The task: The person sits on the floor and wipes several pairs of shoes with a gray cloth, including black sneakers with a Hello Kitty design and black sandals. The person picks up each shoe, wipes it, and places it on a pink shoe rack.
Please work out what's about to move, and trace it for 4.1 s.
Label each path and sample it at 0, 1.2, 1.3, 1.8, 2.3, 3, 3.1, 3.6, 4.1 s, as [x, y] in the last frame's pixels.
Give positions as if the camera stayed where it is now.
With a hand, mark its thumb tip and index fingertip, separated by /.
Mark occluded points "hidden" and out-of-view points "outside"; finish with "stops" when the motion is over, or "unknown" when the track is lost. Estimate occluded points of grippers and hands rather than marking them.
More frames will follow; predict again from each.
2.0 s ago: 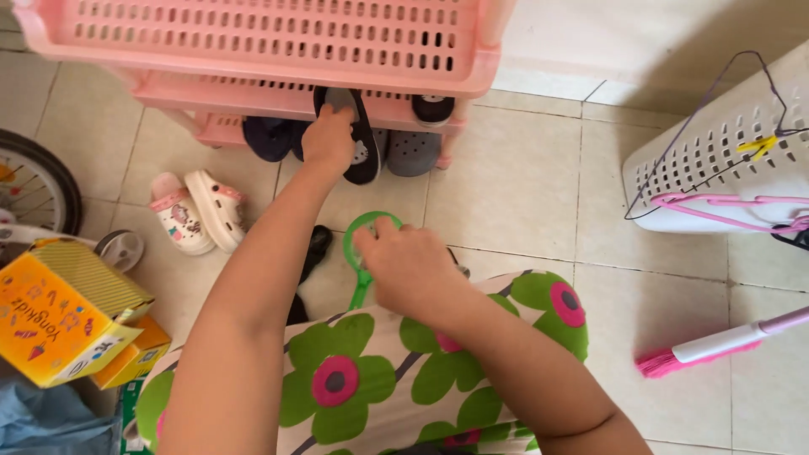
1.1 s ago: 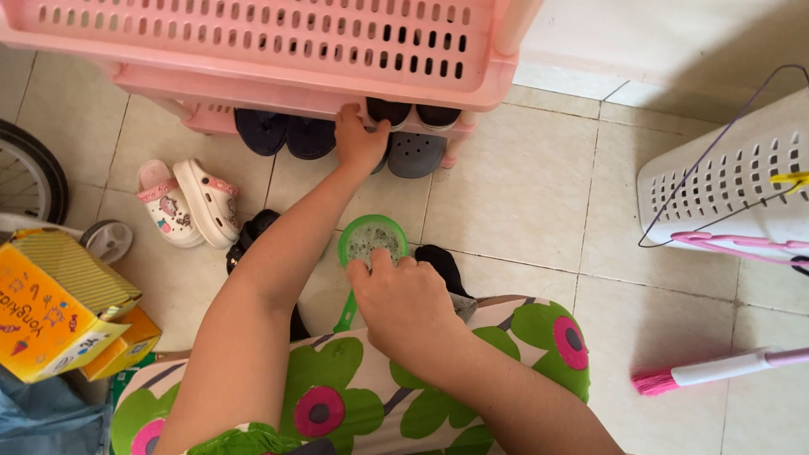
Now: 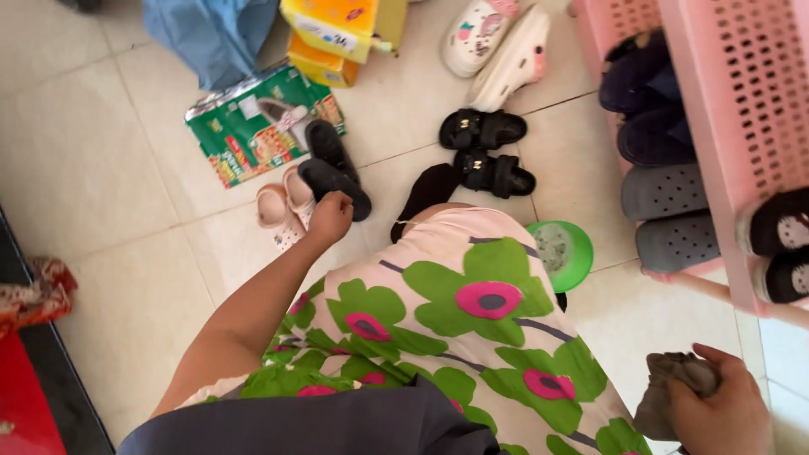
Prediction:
gray cloth: [673, 392] [692, 397] [693, 395] [696, 390] [647, 350] [659, 341] [661, 340] [710, 342] [758, 432]
black sandal with gold bow: [493, 173] [489, 175] [487, 174] [495, 176] [594, 104] [687, 227] [688, 222] [696, 236] [738, 286]
left hand: [350, 203]/[352, 201] [471, 185]/[463, 181] [487, 186]/[478, 176] [511, 180]/[504, 182] [627, 146]/[616, 119] [723, 289]/[710, 249] [725, 293]/[713, 253] [700, 283]/[715, 220] [659, 311]/outside
right hand: [681, 385]/[698, 348] [703, 396]/[721, 364] [704, 396]/[724, 365] [703, 394]/[726, 356] [635, 364]/[662, 322] [674, 352]/[677, 309] [664, 351]/[669, 304] [689, 333]/[676, 301] [769, 398]/[764, 389]

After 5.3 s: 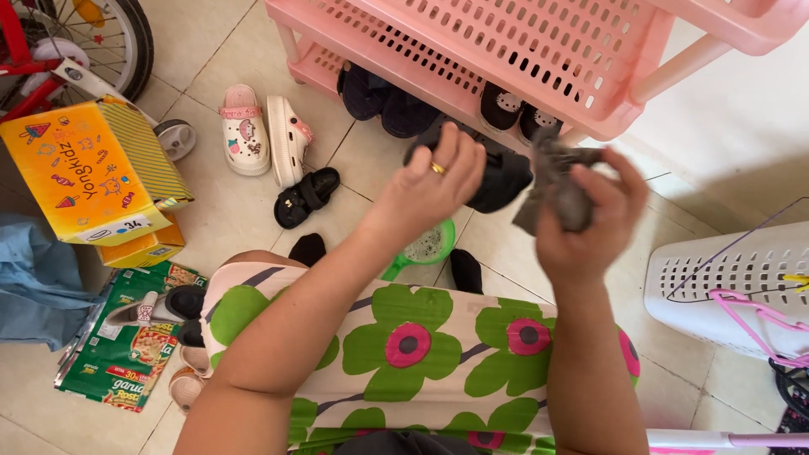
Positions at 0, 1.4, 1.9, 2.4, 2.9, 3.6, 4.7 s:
gray cloth: [556, 185] [510, 197] [548, 200] [542, 192] [502, 186] [461, 192] [446, 209]
black sandal with gold bow: [470, 168] [460, 128] [492, 169] [482, 170] [459, 150] [416, 147] [441, 151]
left hand: [458, 163]/[476, 147] [418, 165]/[426, 100] [437, 184]/[477, 142] [435, 178]/[466, 140] [421, 152]/[443, 129] [361, 162]/[391, 124] [376, 162]/[409, 136]
right hand: [556, 184]/[576, 166] [507, 197]/[542, 166] [545, 186]/[622, 145] [541, 181]/[599, 148] [500, 181]/[497, 155] [454, 199]/[453, 178] [428, 201]/[439, 201]

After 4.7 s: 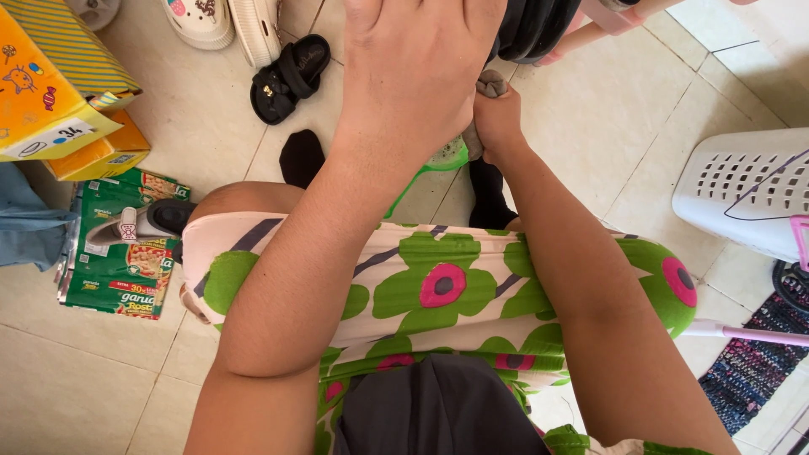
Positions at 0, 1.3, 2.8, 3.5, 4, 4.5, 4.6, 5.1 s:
gray cloth: [484, 101] [491, 103] [556, 105] [548, 59] [646, 25] [630, 46] [687, 20] [584, 82]
black sandal with gold bow: [525, 25] [524, 30] [530, 36] outside outside [539, 25] outside [529, 55]
left hand: [410, 44]/outside [407, 51]/[466, 27] [441, 58]/outside [478, 70]/outside [485, 53]/outside [462, 79]/outside [459, 62]/outside [498, 58]/[606, 32]
right hand: [461, 89]/[475, 89] [475, 92]/[500, 100] [557, 113]/[547, 87] [553, 88]/[534, 52] [633, 55]/[691, 4] [644, 72]/[643, 35] [682, 51]/[710, 8] [537, 95]/[532, 78]

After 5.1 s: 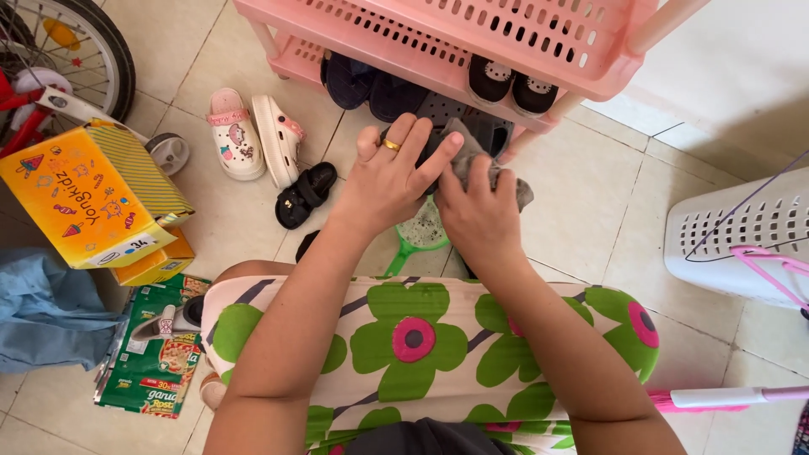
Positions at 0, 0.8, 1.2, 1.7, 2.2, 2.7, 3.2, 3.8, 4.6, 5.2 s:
gray cloth: [478, 164] [448, 179] [452, 156] [435, 182] [457, 170] [526, 197] [467, 139] [504, 184] [491, 159] [499, 160]
black sandal with gold bow: [427, 152] [441, 119] [442, 114] [429, 120] [440, 125] [441, 118] [436, 99] [436, 121] [427, 70] [437, 83]
left hand: [416, 157]/[460, 133] [415, 154]/[437, 123] [395, 148]/[440, 121] [403, 150]/[441, 128] [390, 147]/[458, 137] [395, 148]/[431, 109] [416, 150]/[371, 78] [412, 138]/[448, 121] [413, 125]/[374, 75] [402, 121]/[387, 82]
right hand: [449, 176]/[444, 166] [436, 190]/[445, 135] [469, 161]/[458, 122] [441, 172]/[428, 146] [455, 179]/[452, 154] [514, 197]/[513, 174] [481, 169]/[468, 138] [491, 200]/[487, 125] [528, 151]/[489, 132] [524, 144]/[497, 138]

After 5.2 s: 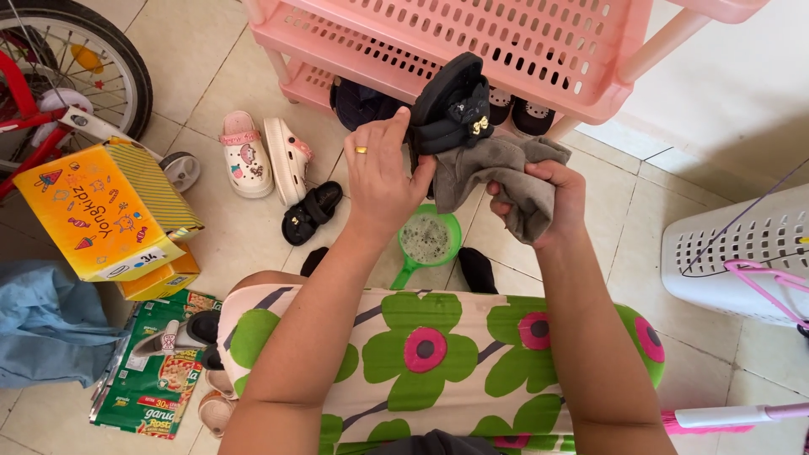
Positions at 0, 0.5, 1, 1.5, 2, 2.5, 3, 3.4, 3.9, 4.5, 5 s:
gray cloth: [506, 179] [485, 172] [477, 151] [479, 163] [563, 149] [494, 158] [505, 143] [499, 167] [523, 158] [538, 151] [524, 148]
black sandal with gold bow: [450, 109] [444, 146] [445, 148] [448, 161] [446, 135] [415, 124] [432, 148] [441, 171] [442, 148] [457, 159] [460, 158]
left hand: [416, 143]/[405, 107] [429, 156]/[436, 122] [420, 154]/[410, 114] [434, 166]/[442, 135] [399, 131]/[390, 97] [367, 112]/[369, 99] [380, 124]/[379, 114] [402, 135]/[401, 127] [390, 132]/[404, 122] [394, 139]/[420, 130] [406, 147]/[430, 144]
right hand: [529, 164]/[503, 160] [467, 226]/[484, 188] [484, 197]/[472, 171] [474, 201]/[461, 166] [545, 169]/[561, 140] [482, 187]/[492, 159] [488, 178]/[492, 147] [486, 184]/[497, 156] [511, 178]/[522, 150] [516, 184]/[526, 156] [511, 187]/[512, 152]

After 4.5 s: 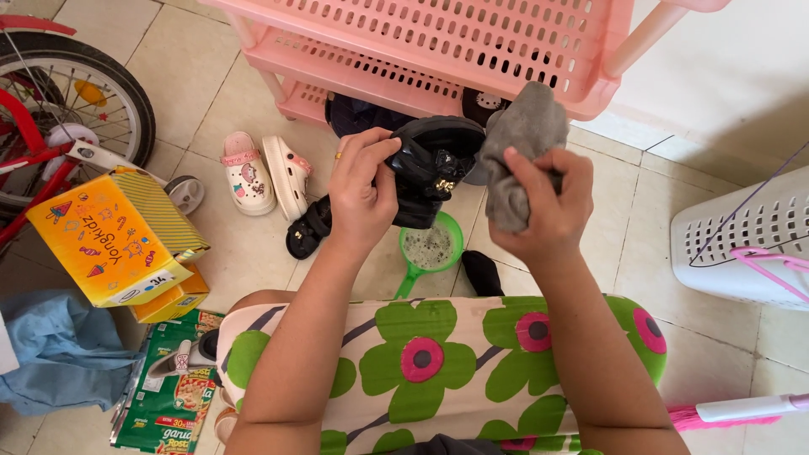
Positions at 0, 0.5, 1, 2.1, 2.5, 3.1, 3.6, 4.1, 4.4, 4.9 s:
gray cloth: [520, 152] [508, 149] [498, 153] [578, 164] [605, 170] [599, 162] [594, 165] [591, 174] [578, 188] [542, 186]
black sandal with gold bow: [430, 167] [434, 165] [425, 162] [385, 200] [390, 118] [419, 108] [436, 102] stops
left hand: [377, 150]/[401, 140] [390, 157]/[412, 152] [374, 152]/[395, 145] [356, 184]/[354, 158] [371, 138]/[348, 138] [436, 127]/[412, 133] [448, 133]/[420, 137] [329, 172]/[327, 171] [256, 209]/[247, 207] [300, 272]/[299, 272]
right hand: [501, 186]/[508, 157] [499, 189]/[497, 154] [487, 183]/[485, 160] [579, 172]/[587, 138] [605, 173]/[620, 142] [599, 161]/[612, 131] [597, 168]/[608, 135] [576, 172]/[597, 138] [571, 191]/[583, 158] [538, 192]/[542, 159]

